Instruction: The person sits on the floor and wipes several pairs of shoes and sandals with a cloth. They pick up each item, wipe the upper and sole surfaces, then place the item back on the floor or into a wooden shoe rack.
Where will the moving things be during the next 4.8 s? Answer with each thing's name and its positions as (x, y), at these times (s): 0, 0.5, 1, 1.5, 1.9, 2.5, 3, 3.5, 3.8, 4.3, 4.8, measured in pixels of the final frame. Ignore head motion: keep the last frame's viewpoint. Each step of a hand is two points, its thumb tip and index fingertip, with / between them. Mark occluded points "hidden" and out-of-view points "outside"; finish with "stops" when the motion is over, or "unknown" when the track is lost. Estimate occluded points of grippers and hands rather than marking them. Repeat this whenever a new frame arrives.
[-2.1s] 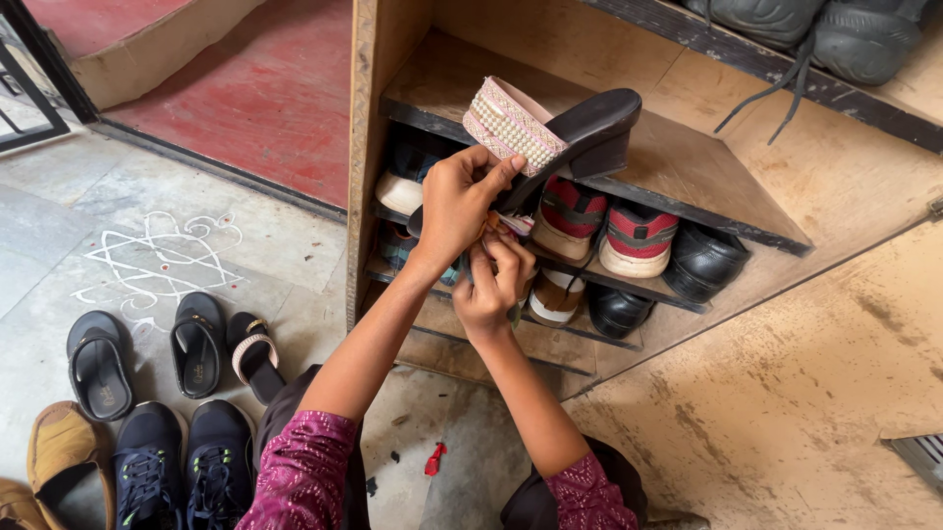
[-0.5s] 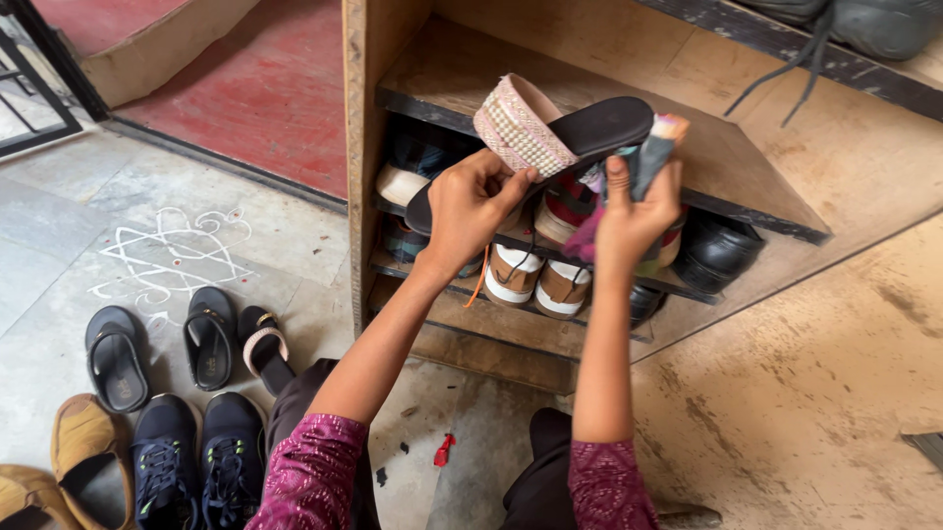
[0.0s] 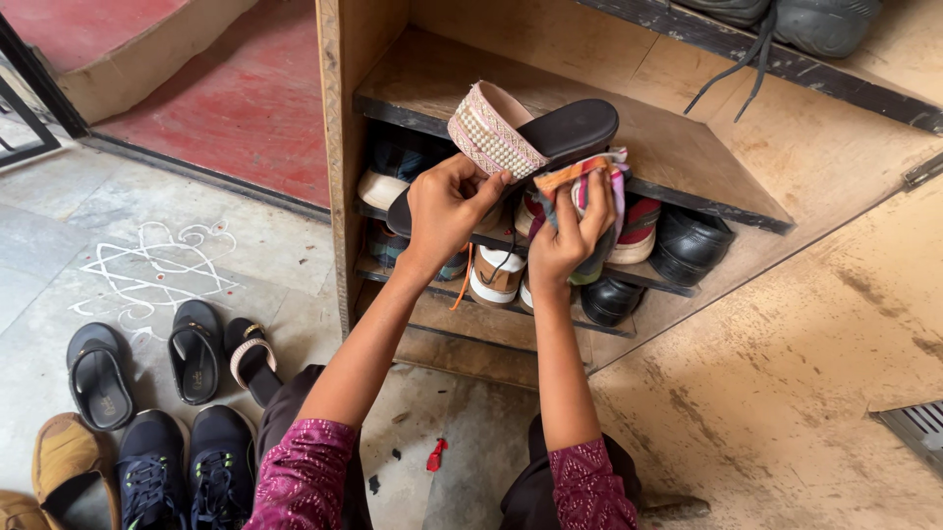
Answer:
black heeled sandal with pink strap: (511, 150) (513, 170) (537, 242) (576, 341) (631, 319) (708, 246) (701, 153) (720, 134) (719, 127) (721, 121) (746, 129)
multicolored cloth: (582, 199) (552, 277) (624, 333) (657, 412) (666, 437) (664, 379) (682, 269) (676, 277) (670, 269) (669, 267) (600, 328)
left hand: (507, 175)/(486, 189) (511, 196)/(494, 196) (516, 257)/(485, 252) (537, 353)/(523, 331) (570, 316)/(561, 297) (660, 237)/(629, 238) (665, 130)/(649, 125) (667, 92)/(652, 84) (671, 105)/(655, 108) (665, 117)/(666, 113) (628, 204)/(654, 187)
right hand: (563, 196)/(565, 176) (587, 227)/(580, 219) (648, 248)/(627, 249) (612, 326)/(607, 330) (658, 313)/(661, 330) (730, 253)/(712, 269) (722, 151)/(717, 159) (699, 185)/(728, 180) (700, 167)/(726, 168) (704, 154)/(727, 159) (642, 260)/(644, 264)

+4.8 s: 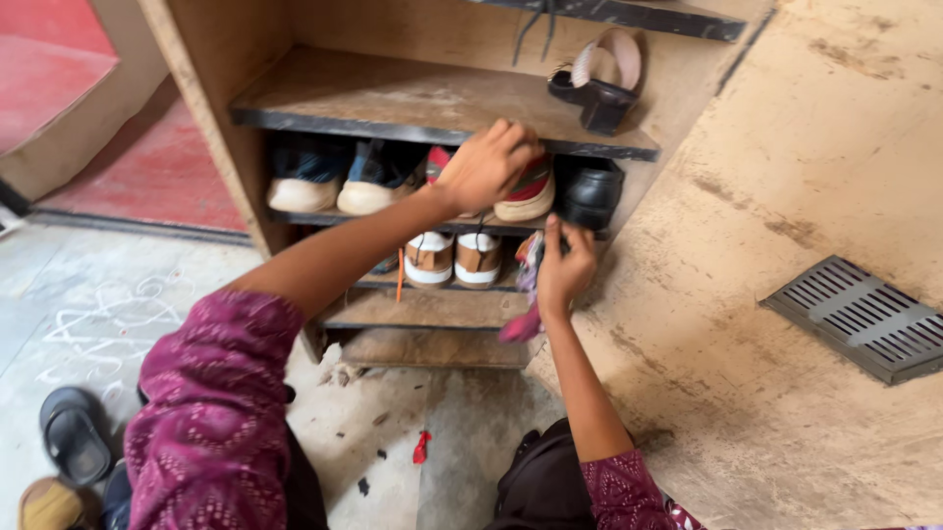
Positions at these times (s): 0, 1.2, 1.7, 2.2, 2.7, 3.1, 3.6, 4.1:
black heeled sandal with pink strap: (210, 379) (210, 379) (210, 379) (210, 379) (210, 379) (203, 364) (207, 362) (141, 344)
multicolored cloth: (526, 287) (388, 413) (351, 439) (297, 430) (330, 422) (304, 408) (302, 403) (262, 375)
left hand: (521, 170)/(539, 150) (188, 338)/(195, 334) (170, 341)/(168, 350) (222, 389)/(219, 395) (256, 409)/(250, 410) (275, 399)/(249, 392) (275, 391)/(252, 393) (245, 372)/(236, 360)
right hand: (549, 218)/(555, 223) (363, 385)/(366, 381) (319, 412)/(320, 409) (267, 403)/(275, 400) (297, 394)/(307, 387) (272, 385)/(291, 360) (282, 371)/(284, 363) (242, 339)/(247, 331)

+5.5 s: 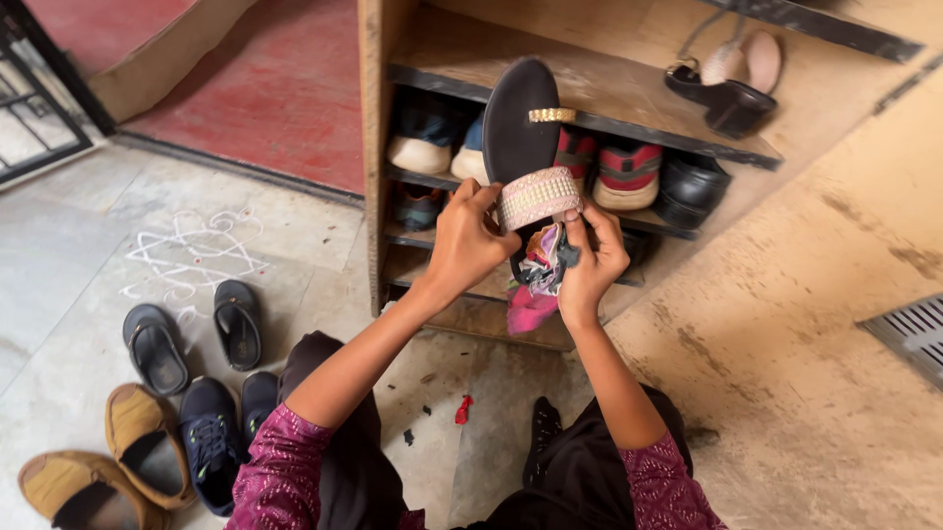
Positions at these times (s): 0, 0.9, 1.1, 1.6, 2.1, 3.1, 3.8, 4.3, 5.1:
black heeled sandal with pink strap: (528, 169) (586, 151) (587, 147) (594, 142) (593, 147) (613, 124) stops
multicolored cloth: (539, 277) (571, 294) (562, 290) (559, 274) (551, 278) (546, 289) (598, 240) (609, 259) (601, 252)
left hand: (509, 236)/(501, 188) (552, 194)/(555, 150) (559, 198)/(555, 151) (568, 191)/(555, 147) (564, 196)/(552, 149) (577, 220)/(536, 162) (585, 221)/(544, 160) (585, 220)/(543, 162) (565, 227)/(547, 175)
right hand: (571, 215)/(578, 203) (587, 235)/(613, 200) (590, 231)/(611, 200) (582, 215)/(588, 202) (559, 212)/(559, 204) (593, 214)/(569, 213) (616, 246)/(616, 230) (634, 241)/(631, 227) (639, 217)/(641, 194)

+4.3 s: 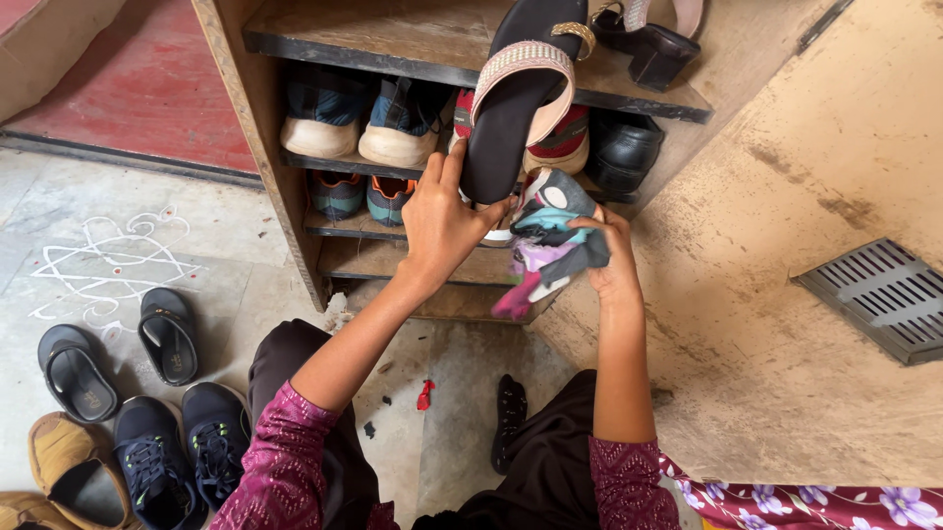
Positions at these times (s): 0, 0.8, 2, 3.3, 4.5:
black heeled sandal with pink strap: (526, 85) (532, 87) (538, 85) (535, 90) (553, 97)
multicolored cloth: (551, 238) (534, 235) (455, 211) (530, 154) (533, 167)
left hand: (512, 203)/(459, 139) (496, 210)/(469, 153) (466, 227)/(461, 200) (507, 205)/(472, 147) (521, 215)/(486, 153)
right hand: (575, 217)/(572, 202) (572, 194)/(573, 168) (481, 218)/(499, 165) (490, 182)/(512, 143) (505, 187)/(513, 154)

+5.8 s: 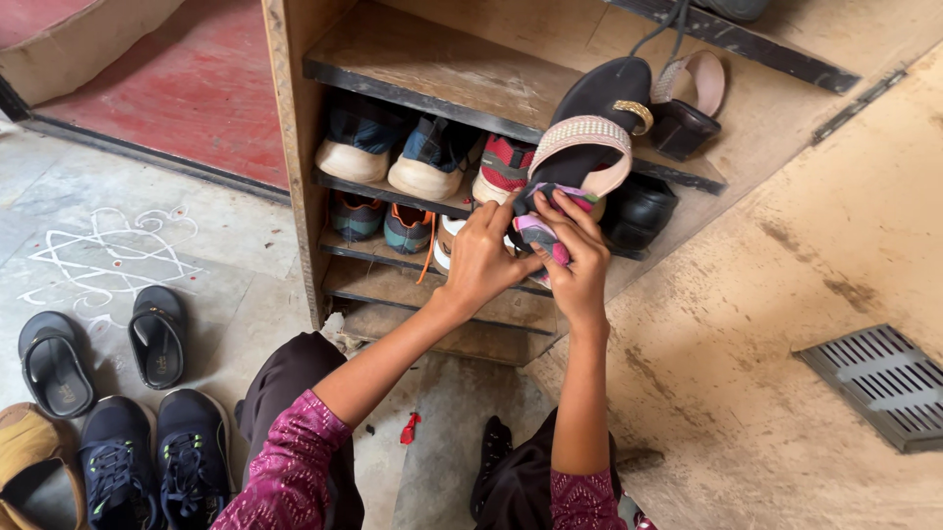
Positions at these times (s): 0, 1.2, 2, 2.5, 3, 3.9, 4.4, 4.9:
black heeled sandal with pink strap: (584, 147) (570, 139) (573, 143) (580, 150) (575, 145) (575, 144) (561, 146) (556, 138)
multicolored cloth: (554, 224) (587, 204) (574, 203) (584, 209) (545, 225) (555, 202) (527, 235) (586, 248)
left hand: (542, 251)/(516, 193) (522, 251)/(506, 197) (521, 251)/(504, 198) (532, 260)/(512, 198) (512, 241)/(505, 215) (523, 250)/(505, 188) (508, 239)/(489, 178) (497, 211)/(467, 144)
right hand: (533, 236)/(537, 204) (539, 176)/(553, 160) (529, 186)/(539, 164) (540, 196)/(555, 166) (517, 242)/(526, 196) (531, 221)/(534, 172) (524, 259)/(502, 218) (597, 238)/(597, 208)

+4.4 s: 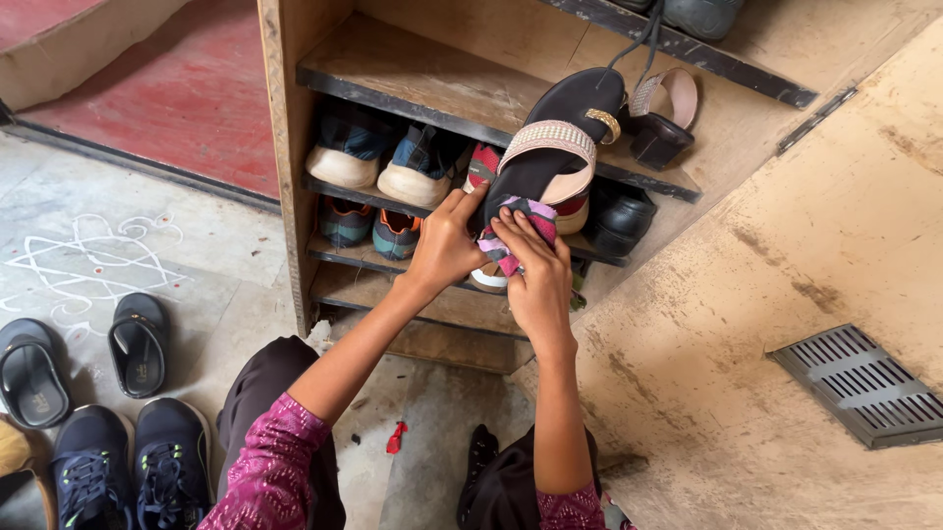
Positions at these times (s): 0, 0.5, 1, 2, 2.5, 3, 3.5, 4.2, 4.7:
black heeled sandal with pink strap: (553, 152) (549, 144) (556, 186) (536, 181) (533, 176) (535, 175) (527, 175) stops
multicolored cloth: (520, 236) (576, 249) (577, 245) (602, 141) (590, 127) (608, 119) (587, 150) (593, 116) (593, 154)
left hand: (502, 240)/(485, 181) (492, 212)/(464, 148) (506, 229)/(479, 160) stops
right hand: (517, 259)/(497, 219) (586, 240)/(587, 211) (592, 220)/(600, 202) (592, 174)/(594, 137) (577, 168)/(565, 129) (584, 133)/(604, 108) (565, 182)/(551, 160) (570, 146)/(584, 107) (589, 194)/(564, 178)

